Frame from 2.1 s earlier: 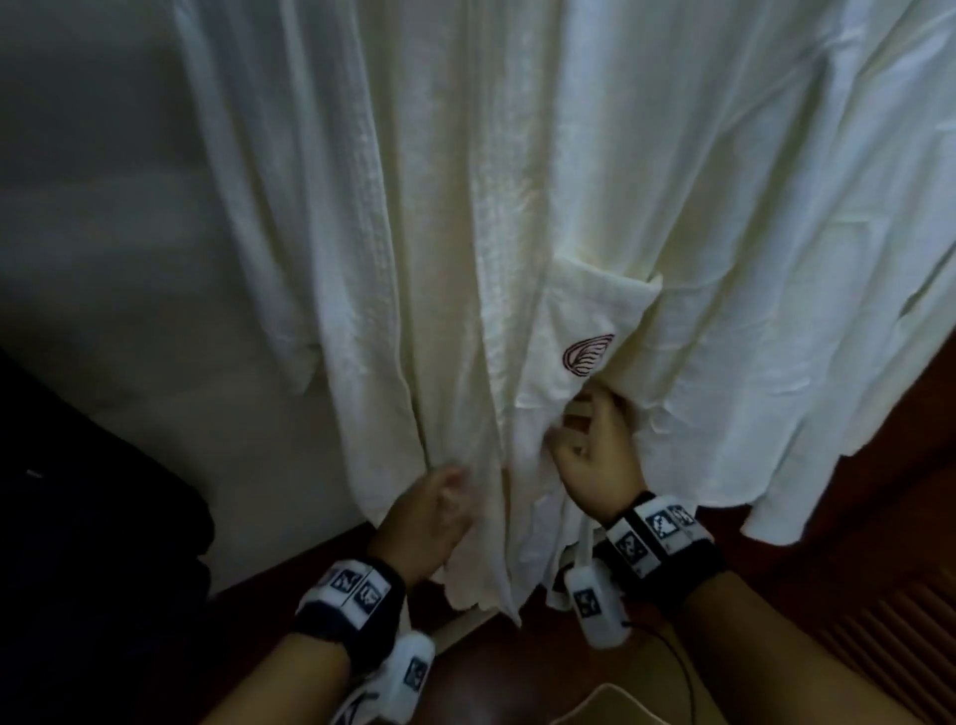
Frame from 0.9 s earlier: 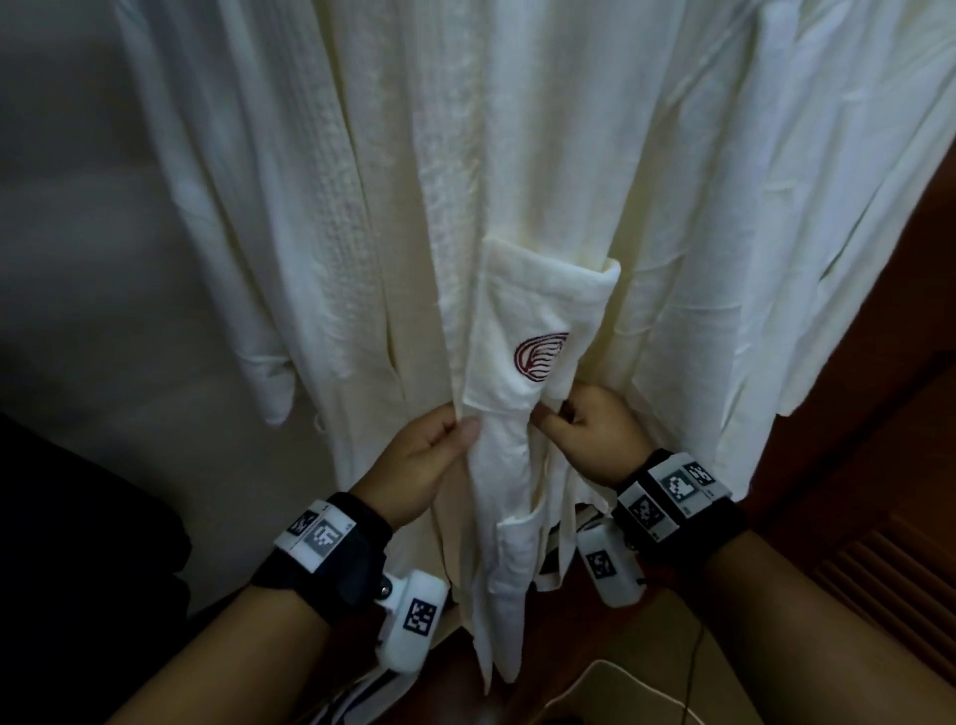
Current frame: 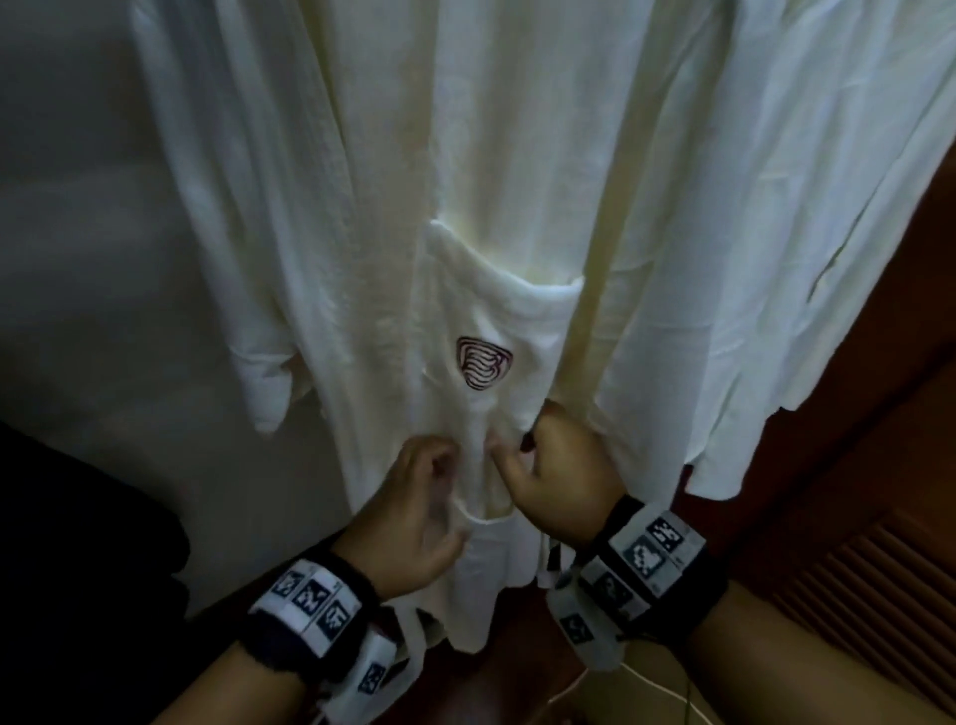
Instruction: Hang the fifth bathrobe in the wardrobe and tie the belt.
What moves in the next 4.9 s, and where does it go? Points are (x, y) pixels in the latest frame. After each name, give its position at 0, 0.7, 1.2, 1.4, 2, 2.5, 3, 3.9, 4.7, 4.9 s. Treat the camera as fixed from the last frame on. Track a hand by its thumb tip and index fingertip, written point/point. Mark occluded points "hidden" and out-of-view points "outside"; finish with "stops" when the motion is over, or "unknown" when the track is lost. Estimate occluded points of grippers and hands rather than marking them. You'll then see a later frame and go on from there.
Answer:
white bathrobe with red logo: (426, 299) (423, 292) (455, 307) (442, 293) (415, 317) (420, 316) (440, 317) (468, 417) (452, 411) (441, 414)
left hand: (477, 519)/(463, 468) (411, 437)/(409, 419) (443, 437)/(438, 408) (345, 383)/(333, 369) (358, 436)/(371, 426) (409, 490)/(386, 440) (239, 469)/(240, 476) (325, 621)/(303, 609) outside/(483, 659) outside/(458, 674)
right hand: (494, 434)/(498, 435) (425, 488)/(446, 452) (456, 496)/(442, 475) (490, 485)/(459, 494) (457, 454)/(463, 447) (467, 490)/(479, 495) (506, 462)/(517, 461) (658, 609)/(646, 602) outside outside/(501, 721)

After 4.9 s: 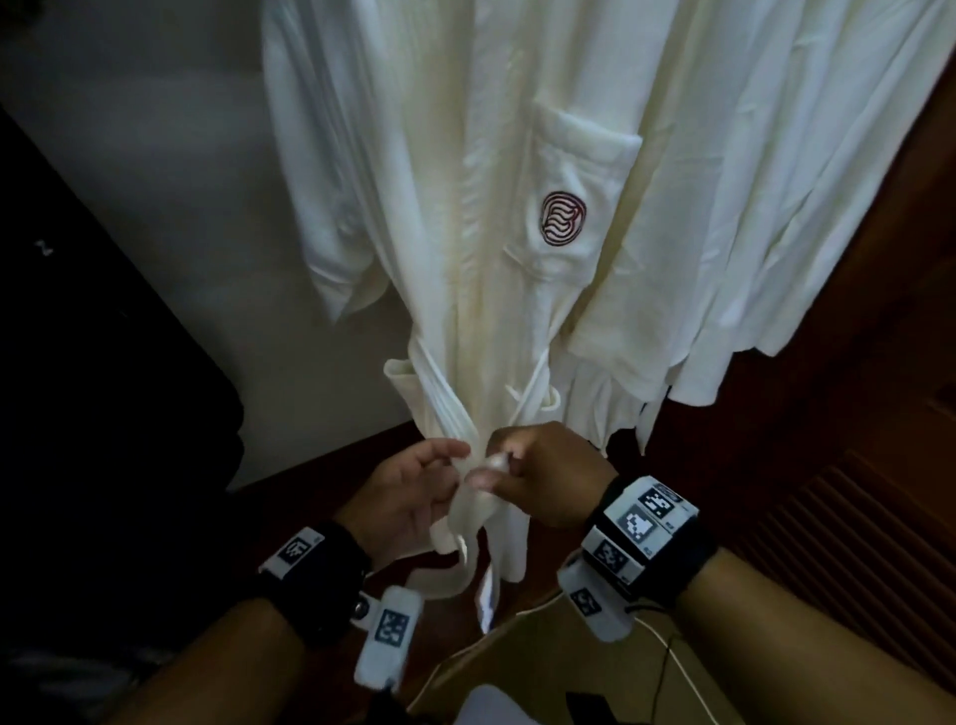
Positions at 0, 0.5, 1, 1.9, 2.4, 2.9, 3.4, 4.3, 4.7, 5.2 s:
white bathrobe with red logo: (478, 254) (469, 257) (447, 246) (461, 255) (460, 266) (445, 242) (458, 219) (471, 41) (501, 16) (720, 97)
left hand: (462, 478)/(468, 454) (458, 460)/(443, 430) (376, 459)/(378, 443) (359, 506)/(358, 489) (370, 491)/(374, 467) (385, 372)/(390, 352) (282, 314)/(263, 320) outside outside outside
right hand: (468, 477)/(496, 473) (478, 462)/(483, 454) (567, 253)/(520, 233) (423, 391)/(410, 399) (477, 431)/(490, 407) (452, 362)/(446, 378) (702, 355)/(705, 351) outside outside outside

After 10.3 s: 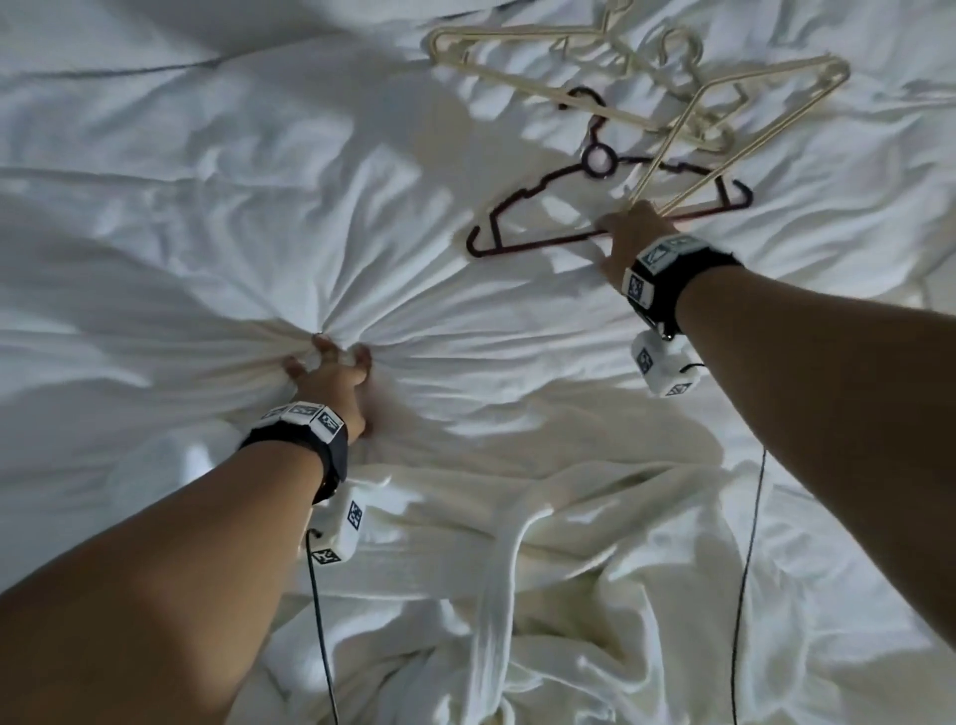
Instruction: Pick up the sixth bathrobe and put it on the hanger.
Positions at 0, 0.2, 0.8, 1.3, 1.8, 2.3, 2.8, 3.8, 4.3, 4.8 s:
white bathrobe with red logo: (538, 598) (538, 598) (460, 650) (412, 680) outside outside outside hidden hidden hidden
cream plastic hanger: (732, 123) (709, 155) (507, 461) outside outside outside outside hidden outside outside
left hand: (355, 422)/(366, 348) (357, 428)/(366, 354) (274, 561)/(207, 524) outside outside outside outside unknown
right hand: (593, 251)/(604, 224) (630, 276)/(602, 264) (481, 688)/(446, 656) outside outside outside outside unknown

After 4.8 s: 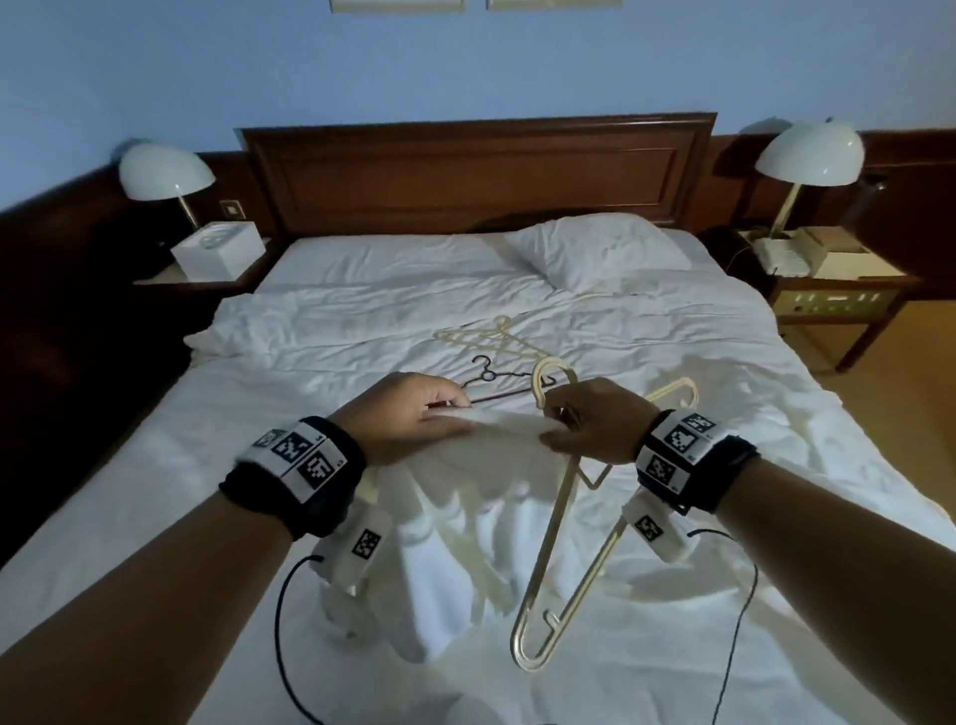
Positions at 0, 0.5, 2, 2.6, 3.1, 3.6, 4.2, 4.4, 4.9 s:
white bathrobe with red logo: (463, 523) (474, 525) (353, 565) (336, 608) (317, 622) (313, 618) (304, 619) (304, 622) (341, 639)
cream plastic hanger: (590, 486) (634, 462) (380, 578) (341, 609) (316, 609) (321, 597) (319, 588) (314, 590) (334, 608)
left hand: (477, 426)/(468, 423) (431, 442)/(417, 447) (319, 502)/(319, 472) (314, 527)/(313, 506) (297, 525)/(286, 511) (295, 523)/(291, 502) (281, 535)/(280, 497) (252, 538)/(293, 515) (300, 614)/(310, 594)
right hand: (544, 438)/(560, 428) (593, 421)/(589, 414) (375, 541)/(364, 536) (342, 556)/(334, 553) (316, 568)/(309, 560) (322, 556)/(327, 549) (315, 564)/(314, 491) (303, 572)/(305, 493) (325, 584)/(311, 513)

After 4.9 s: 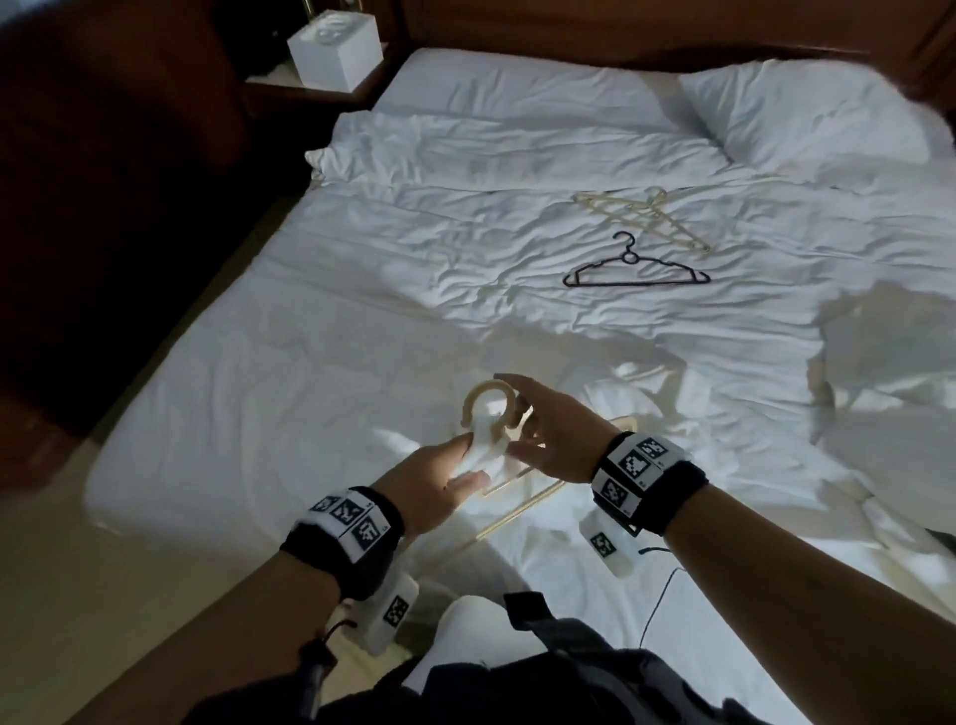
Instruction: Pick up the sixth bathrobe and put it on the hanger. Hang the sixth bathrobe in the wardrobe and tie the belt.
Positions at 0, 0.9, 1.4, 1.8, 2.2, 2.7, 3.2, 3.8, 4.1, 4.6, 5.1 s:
white bathrobe with red logo: (523, 501) (119, 614) hidden hidden hidden hidden hidden hidden hidden hidden hidden
cream plastic hanger: (515, 471) outside hidden hidden hidden hidden hidden hidden hidden hidden hidden
left hand: (487, 469)/(490, 452) outside unknown
right hand: (507, 446)/(497, 374) (105, 512)/(70, 480) unknown

